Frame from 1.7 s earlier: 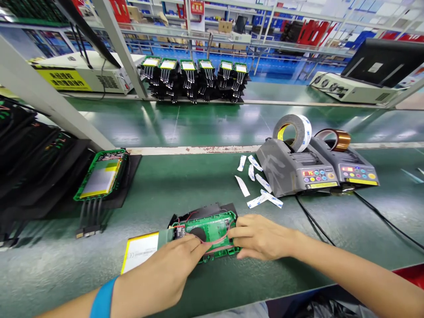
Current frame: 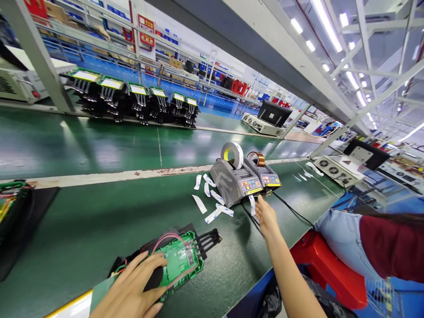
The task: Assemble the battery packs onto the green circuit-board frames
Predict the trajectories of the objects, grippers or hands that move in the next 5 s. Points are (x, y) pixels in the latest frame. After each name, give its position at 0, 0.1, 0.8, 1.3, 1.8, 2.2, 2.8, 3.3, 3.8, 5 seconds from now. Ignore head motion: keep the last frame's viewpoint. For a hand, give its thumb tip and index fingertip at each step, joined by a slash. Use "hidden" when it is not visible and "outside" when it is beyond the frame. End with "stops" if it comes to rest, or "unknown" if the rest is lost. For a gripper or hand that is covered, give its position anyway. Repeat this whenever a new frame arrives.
green circuit-board frame with wires: hidden hidden (160, 276) (158, 276) (160, 274) (163, 273) (167, 269) (169, 272) (172, 272) (174, 267)
strip of white-backed double-sided tape: (252, 205) (254, 205) (178, 284) (177, 281) (174, 275) (174, 271) stops
right hand: (256, 192)/(256, 199) (254, 198)/(254, 204) (167, 289)/(173, 275) (171, 283)/(171, 272) (169, 292)/(166, 265) (169, 251)/(160, 232) (180, 247)/(171, 238) (186, 244)/(178, 241) (187, 241)/(177, 239) (186, 258)/(178, 238)

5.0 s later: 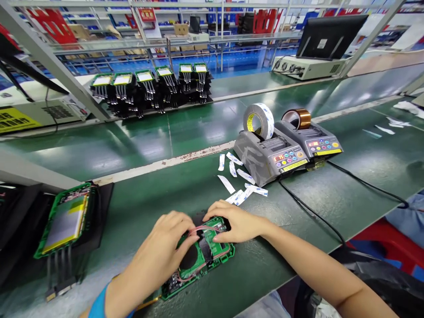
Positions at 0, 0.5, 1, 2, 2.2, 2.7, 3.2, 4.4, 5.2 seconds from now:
silver battery pack with yellow edge: (147, 301) (147, 301) (147, 301) (147, 301) (147, 301) (141, 288) (151, 294) (215, 240) (212, 243)
green circuit-board frame with wires: (199, 256) (194, 256) (195, 256) (193, 257) (192, 258) (188, 261) (181, 264) (170, 271) (182, 262)
left hand: (195, 236)/(192, 240) (164, 256)/(186, 247) (182, 249)/(196, 237) (176, 260)/(188, 248) (170, 279)/(191, 255) (129, 312)/(131, 265) unknown
right hand: (214, 243)/(204, 223) (219, 226)/(208, 221) (221, 223)/(212, 222) (205, 261)/(199, 235) (206, 264)/(198, 236) (200, 265)/(200, 238) outside/(142, 247) (210, 266)/(212, 222) (214, 266)/(202, 224)

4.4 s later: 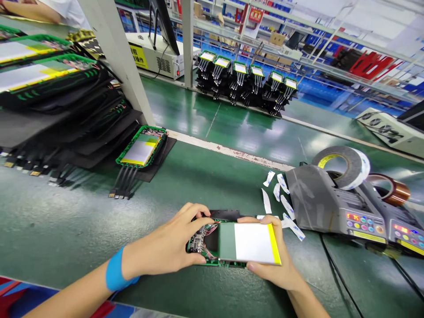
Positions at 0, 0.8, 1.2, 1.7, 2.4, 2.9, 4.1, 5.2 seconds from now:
silver battery pack with yellow edge: (249, 243) (242, 242) (238, 245) (232, 245) (230, 245) (229, 245) (229, 245) (225, 244)
green circuit-board frame with wires: (222, 243) (227, 242) (228, 243) (225, 242) (228, 244) (226, 242) (227, 242) (227, 231)
left hand: (201, 257)/(217, 227) (199, 249)/(210, 233) (198, 250)/(210, 235) (195, 252)/(207, 232) (196, 246)/(209, 238) (183, 245)/(203, 245) (187, 257)/(206, 246) (189, 247)/(211, 247)
right hand: (251, 265)/(262, 227) (243, 265)/(250, 221) (238, 261)/(236, 229) (234, 264)/(230, 233) (229, 264)/(227, 234) (230, 264)/(229, 235) (232, 264)/(231, 234) (226, 258)/(228, 230)

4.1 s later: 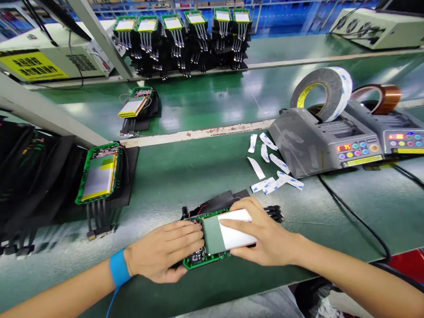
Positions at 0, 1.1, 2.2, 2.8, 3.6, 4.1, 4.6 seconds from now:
left hand: (188, 264)/(205, 244) (183, 257)/(205, 247) (186, 264)/(201, 251) (201, 254)/(220, 239) (190, 219)/(194, 203) (192, 223)/(200, 220) (208, 266)/(200, 223)
right hand: (235, 249)/(223, 224) (226, 247)/(218, 221) (235, 247)/(218, 210) (227, 201)/(216, 190) (197, 214)/(199, 215) (212, 216)/(210, 218) (218, 217)/(210, 220)

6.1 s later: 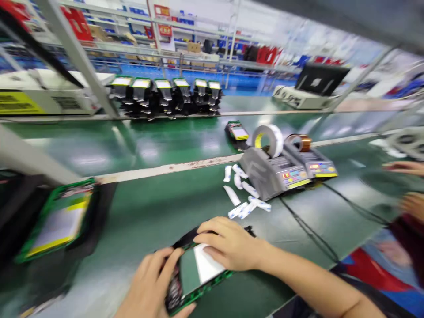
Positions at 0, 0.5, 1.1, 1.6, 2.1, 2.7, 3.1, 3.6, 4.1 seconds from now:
piece of translucent yellow tape: hidden hidden (226, 237) (189, 256) (187, 257) (190, 258) stops
right hand: (209, 246)/(199, 242) (325, 181)/(320, 185) (234, 234)/(234, 236) (191, 251)/(193, 245) (190, 263)/(185, 251) (188, 264)/(189, 252) (198, 261)/(193, 250) (196, 257)/(198, 246) (188, 275)/(188, 252)

